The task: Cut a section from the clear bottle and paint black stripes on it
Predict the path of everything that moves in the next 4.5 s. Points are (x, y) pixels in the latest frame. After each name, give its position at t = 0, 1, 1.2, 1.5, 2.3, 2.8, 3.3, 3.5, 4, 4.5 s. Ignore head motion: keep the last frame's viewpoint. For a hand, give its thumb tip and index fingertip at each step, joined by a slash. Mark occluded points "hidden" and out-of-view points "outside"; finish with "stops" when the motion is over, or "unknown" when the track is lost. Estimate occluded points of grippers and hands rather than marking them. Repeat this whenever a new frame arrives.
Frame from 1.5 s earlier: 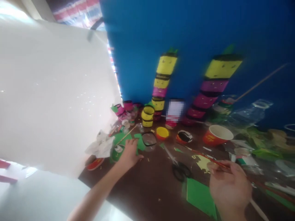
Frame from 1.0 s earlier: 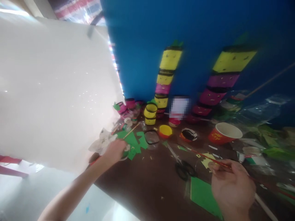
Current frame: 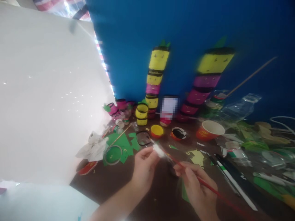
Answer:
red paintbrush: (196, 177) (172, 179) (172, 181) (181, 181) (200, 174) (197, 177) (189, 182) (194, 178) (175, 184) (195, 177)
small white tissue wad: (158, 150) (158, 149) (157, 149) (155, 149) (150, 147) (154, 149) (150, 148) (150, 147) (149, 146) (147, 145)
left hand: (158, 151)/(157, 148) (158, 153)/(158, 149) (160, 157)/(158, 151) (158, 152)/(158, 151) (148, 151)/(148, 146) (151, 149)/(151, 145) (147, 150)/(146, 146) (148, 150)/(147, 147) (146, 149)/(145, 145) (143, 147)/(142, 142)
right hand: (186, 168)/(181, 167) (174, 188)/(164, 180) (171, 185)/(161, 177) (181, 182)/(175, 174) (190, 162)/(180, 163) (186, 168)/(181, 163) (186, 180)/(180, 173) (193, 175)/(184, 168) (171, 184)/(167, 177) (195, 174)/(186, 167)

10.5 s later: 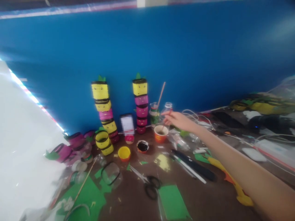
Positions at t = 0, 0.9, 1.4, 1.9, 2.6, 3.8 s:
red paintbrush: (167, 120) (170, 121) (167, 121) (170, 119) (179, 118) (175, 125)
right hand: (165, 116)/(161, 116) (168, 117)/(164, 116) (166, 118)/(163, 118) (167, 117)/(163, 117) (173, 117)/(170, 117) (167, 123)/(166, 124)

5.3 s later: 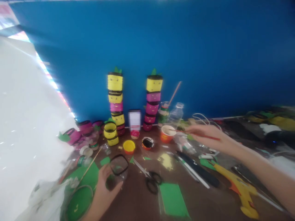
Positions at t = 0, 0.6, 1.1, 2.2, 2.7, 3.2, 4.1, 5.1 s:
red paintbrush: (196, 134) (205, 131) (219, 137) (189, 183) (152, 193) (152, 202) (150, 203) outside
left hand: (119, 179)/(108, 164) (120, 180)/(109, 164) (120, 181)/(107, 161) (153, 202)/(159, 201) (154, 189)/(160, 199) (156, 202)/(157, 213) (154, 202)/(156, 213) outside
right hand: (192, 135)/(185, 132) (197, 129)/(192, 125) (209, 130)/(206, 127) (191, 190)/(178, 180) (177, 220)/(163, 213) (186, 174)/(181, 171) (184, 164)/(181, 163) (173, 164)/(175, 171)

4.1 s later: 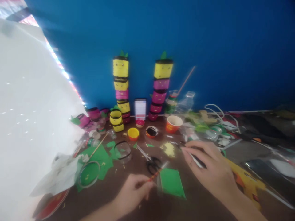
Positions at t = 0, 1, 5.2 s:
red paintbrush: (148, 180) outside (74, 178)
left hand: (153, 180)/(154, 190) outside/(51, 195) (83, 168)/(87, 177)
right hand: (186, 150)/(182, 150) (175, 152)/(176, 158) unknown

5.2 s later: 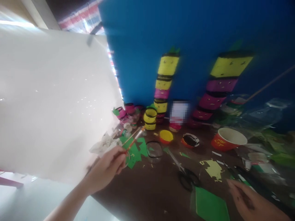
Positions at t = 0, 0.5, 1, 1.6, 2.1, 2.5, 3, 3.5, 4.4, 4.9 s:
red paintbrush: (118, 160) (164, 180) (166, 185) (162, 184) (168, 198) (229, 201) (245, 201) (236, 200) outside hidden
large stained white tissue: (103, 146) (103, 146) (103, 146) (103, 146) (103, 146) (109, 143) (108, 144) (150, 147) (188, 170) (185, 178)
left hand: (124, 154)/(125, 162) (167, 175)/(167, 190) (168, 180)/(168, 195) (164, 179)/(166, 191) (178, 187)/(172, 181) (116, 149)/(115, 146) (109, 150)/(110, 148) (136, 147)/(136, 143) (182, 173)/(181, 177) (192, 185)/(183, 165)

